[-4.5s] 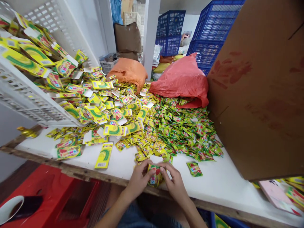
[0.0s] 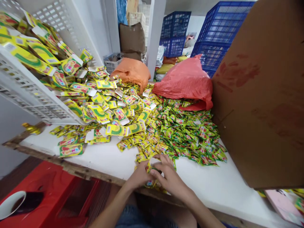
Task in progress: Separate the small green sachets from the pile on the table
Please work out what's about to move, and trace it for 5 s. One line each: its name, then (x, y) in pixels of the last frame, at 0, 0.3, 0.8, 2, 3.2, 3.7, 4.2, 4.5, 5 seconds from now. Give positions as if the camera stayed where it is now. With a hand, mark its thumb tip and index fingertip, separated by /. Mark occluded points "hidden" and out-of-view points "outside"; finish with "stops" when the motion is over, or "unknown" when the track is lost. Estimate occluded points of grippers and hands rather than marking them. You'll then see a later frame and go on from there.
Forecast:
small yellow-green carton: (117, 130) (117, 130) (117, 130) (116, 130) (149, 169) (163, 170) (161, 170) (162, 170) (164, 175)
small yellow sachet: hidden hidden hidden (180, 185) (169, 167) (178, 168) (170, 169) (170, 168) hidden
left hand: (159, 175)/(158, 163) (153, 168)/(148, 158) (150, 167)/(151, 164) (119, 134)/(123, 123) (153, 165)/(152, 159) (172, 176)/(169, 166) (173, 183)/(170, 169) (171, 182)/(170, 171) (166, 175)/(158, 159)
right hand: (153, 169)/(152, 169) (158, 168)/(155, 163) (155, 169)/(152, 164) (203, 196)/(198, 193) (170, 164)/(173, 165) (176, 171)/(176, 164) (172, 172)/(165, 167) (171, 170)/(166, 162) (172, 174)/(174, 168)

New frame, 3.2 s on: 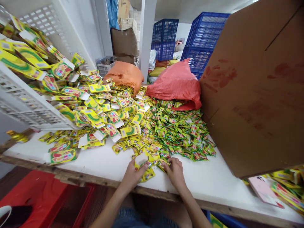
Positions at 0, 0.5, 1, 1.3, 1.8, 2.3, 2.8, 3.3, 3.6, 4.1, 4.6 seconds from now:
small yellow-green carton: (144, 168) (157, 168) (156, 168) (156, 168) (159, 173) (157, 176) (158, 176) (158, 178) (157, 178) hidden hidden
small yellow sachet: (164, 165) (171, 165) (163, 166) (163, 165) hidden hidden hidden hidden hidden hidden hidden
left hand: (148, 164)/(147, 159) (166, 173)/(164, 164) (167, 180)/(164, 167) (165, 179)/(164, 168) (161, 173)/(153, 158) (157, 166)/(154, 157) (157, 168)/(159, 168) (158, 168)/(160, 167) (157, 171)/(159, 169) (163, 169)/(162, 160) (159, 167)/(158, 164)
right hand: (165, 163)/(168, 163) (170, 168)/(170, 161) (166, 169)/(159, 164) (165, 167)/(160, 160) (166, 171)/(168, 166) (165, 166)/(162, 167) (162, 170)/(159, 168) (164, 169)/(160, 168) (162, 174)/(161, 172) (250, 213)/(251, 211) (267, 179)/(277, 179)

